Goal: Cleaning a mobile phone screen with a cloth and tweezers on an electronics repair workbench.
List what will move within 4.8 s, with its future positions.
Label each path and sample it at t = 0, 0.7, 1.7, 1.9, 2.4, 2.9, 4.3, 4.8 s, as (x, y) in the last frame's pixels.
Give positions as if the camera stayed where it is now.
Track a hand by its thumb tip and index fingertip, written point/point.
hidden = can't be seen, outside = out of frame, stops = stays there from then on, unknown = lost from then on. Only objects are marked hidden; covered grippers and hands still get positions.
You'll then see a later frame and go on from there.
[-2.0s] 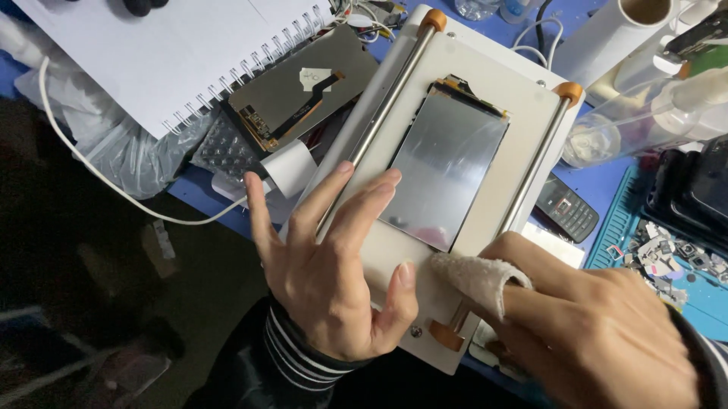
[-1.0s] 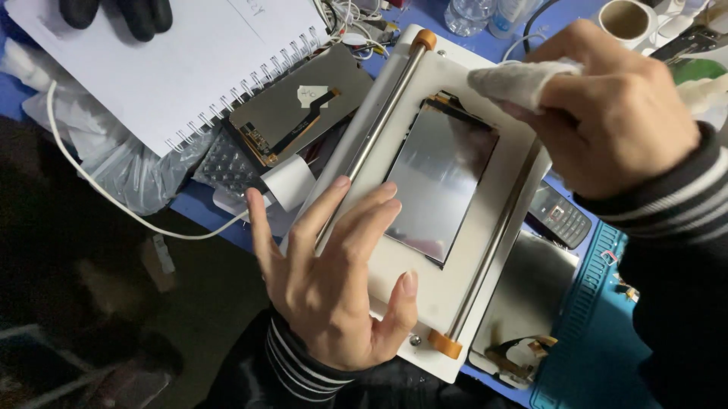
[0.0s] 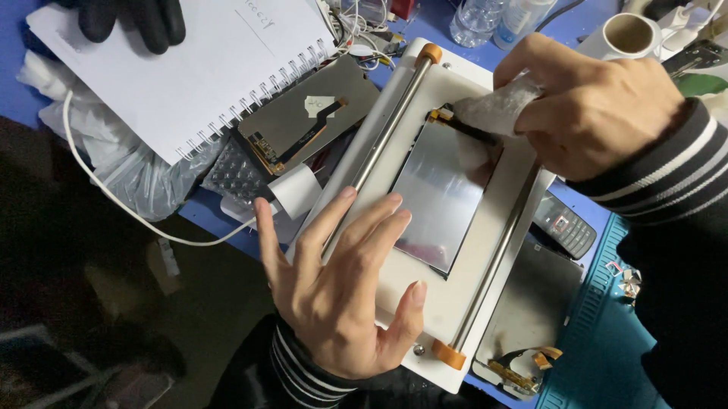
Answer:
dirty white cleaning cloth: (496, 107) (478, 103) (508, 257) outside (506, 318) (509, 272) (294, 180) (394, 129)
left hand: (420, 280)/(402, 215) (420, 277)/(400, 213) (434, 320)/(418, 234) outside/(474, 273) (462, 359)/(411, 323) (436, 267)/(397, 152) (330, 82)/(260, 73) (425, 92)/(418, 85)
right hand: (535, 109)/(535, 133) (519, 106)/(513, 129) (501, 303)/(486, 280) outside/(466, 396) (541, 281)/(535, 249) (569, 231)/(603, 143) (658, 252)/(635, 258) (674, 252)/(632, 256)

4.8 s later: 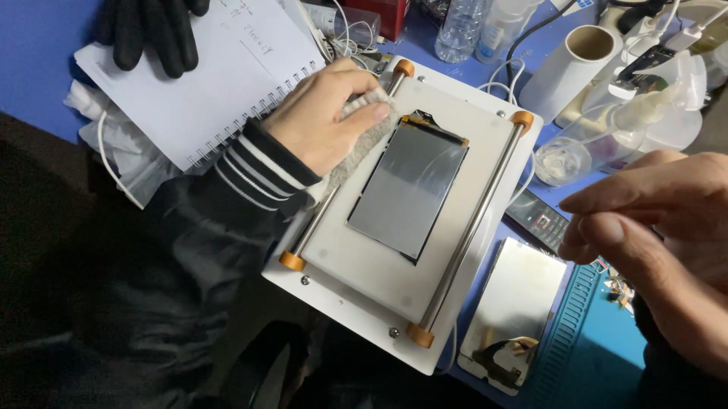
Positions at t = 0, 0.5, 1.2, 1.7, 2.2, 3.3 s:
dirty white cleaning cloth: (358, 142) (358, 150) (325, 194) (323, 205) (350, 180) (309, 222)
left hand: (381, 109)/(375, 103) (392, 111)/(383, 93) (371, 154)/(360, 147) (366, 162)/(353, 162) (382, 129)/(369, 132) (354, 177)/(340, 170)
right hand: (589, 218)/(565, 230) (577, 218)/(563, 216) (575, 215)/(556, 227) (575, 212)/(560, 222) (529, 272)/(511, 254) unknown

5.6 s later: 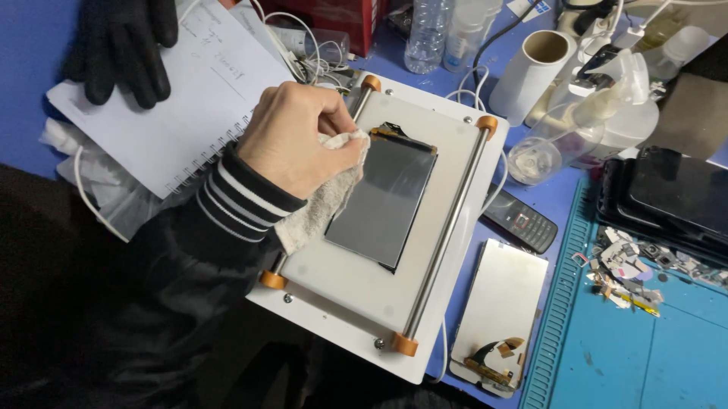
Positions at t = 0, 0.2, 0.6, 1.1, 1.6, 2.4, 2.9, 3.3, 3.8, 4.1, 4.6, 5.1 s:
dirty white cleaning cloth: (324, 195) (327, 195) (308, 232) (339, 196) (310, 230) (246, 265) (302, 230) (266, 251) (320, 340) (359, 221) (358, 200) (279, 284)
left hand: (358, 142)/(345, 140) (358, 143)/(346, 141) (349, 185)/(336, 181) (364, 138)/(354, 139) (340, 171)/(331, 171) (285, 223)/(272, 210) (343, 204)/(337, 195) (312, 213)/(312, 201) (347, 327)/(352, 324) (376, 197)/(374, 196) (373, 164)/(371, 166) (363, 376)/(344, 372)

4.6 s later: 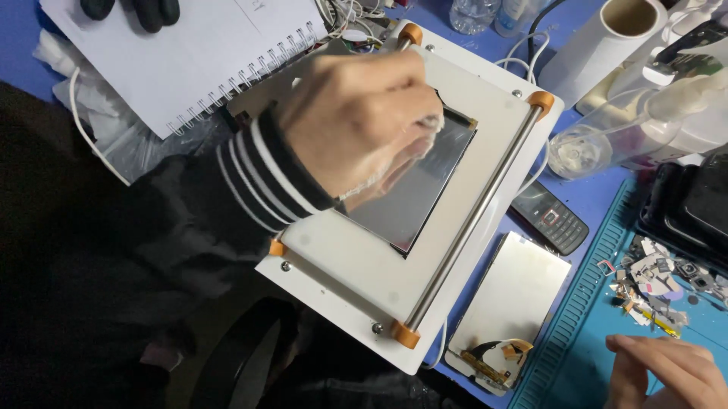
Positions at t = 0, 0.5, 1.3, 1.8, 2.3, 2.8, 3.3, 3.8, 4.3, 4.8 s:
dirty white cleaning cloth: (400, 157) (307, 240) outside (582, 336) (571, 327) (575, 343) (660, 348) outside outside outside
left hand: (425, 116)/(424, 117) (398, 365)/(376, 358) outside/(582, 403) (598, 286)/(552, 296) (590, 285)/(583, 289) (585, 384)/(573, 308) (603, 331)/(573, 269) outside/(608, 399) outside outside/(584, 355)
right hand: (626, 355)/(616, 346) (625, 361)/(623, 348) outside (625, 324)/(615, 268) (603, 353)/(621, 271) (612, 307)/(567, 251) outside/(586, 237) outside/(640, 269) outside/(665, 216) (571, 381)/(560, 342)

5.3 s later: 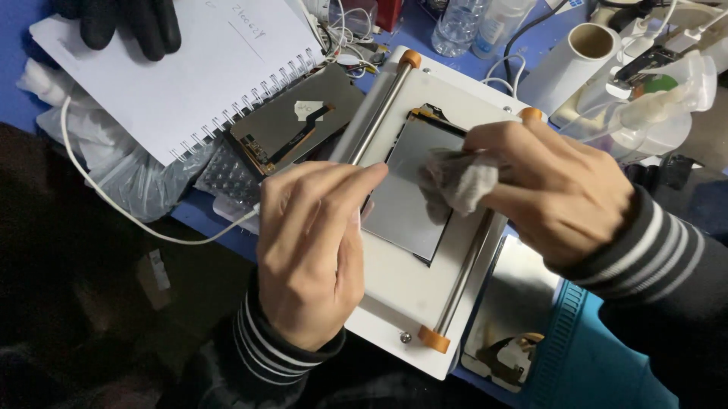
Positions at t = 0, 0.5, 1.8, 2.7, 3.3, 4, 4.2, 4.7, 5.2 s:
dirty white cleaning cloth: (461, 182) (498, 230) (469, 197) (476, 154) (470, 183) (437, 139) (483, 151) (505, 164) (513, 226)
left hand: (360, 206)/(378, 167) (352, 223)/(385, 189) (359, 223)/(386, 186) (367, 230)/(394, 195) (363, 232)/(389, 198) (359, 234)/(386, 201) (361, 233)/(387, 199) (364, 232)/(390, 202) (472, 197)/(449, 112)
right hand: (491, 170)/(470, 178) (500, 244)/(488, 246) (481, 202)/(487, 196) (486, 164)/(488, 171) (479, 181)/(483, 186) (447, 153)/(468, 146) (510, 138)/(524, 157) (527, 164)/(525, 173) (540, 220)/(518, 222)

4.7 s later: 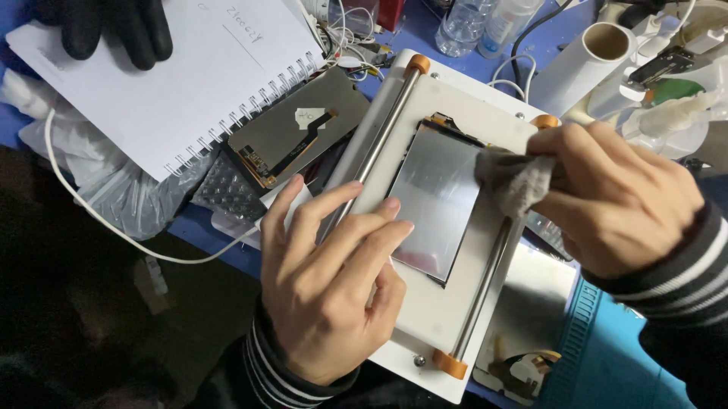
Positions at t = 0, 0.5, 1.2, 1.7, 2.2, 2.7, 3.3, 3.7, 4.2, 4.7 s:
dirty white cleaning cloth: (515, 180) (526, 245) (522, 240) (488, 134) (467, 135) (487, 141) (475, 116) (459, 116) (466, 116) (475, 117)
left hand: (375, 257)/(404, 227) (487, 219)/(462, 131) (478, 209)/(457, 139) (467, 190)/(438, 138) (463, 182)/(435, 136) (473, 196)/(438, 133) (479, 202)/(435, 146) (475, 202)/(437, 146) (479, 204)/(441, 143) (482, 206)/(442, 141)
right hand: (539, 180)/(536, 189) (554, 240)/(531, 241) (555, 239)/(534, 236) (519, 133)/(531, 150) (493, 138)/(490, 141) (530, 136)/(513, 154) (517, 107)/(506, 125) (492, 114)/(488, 125) (495, 114)/(490, 119) (503, 111)/(504, 110)

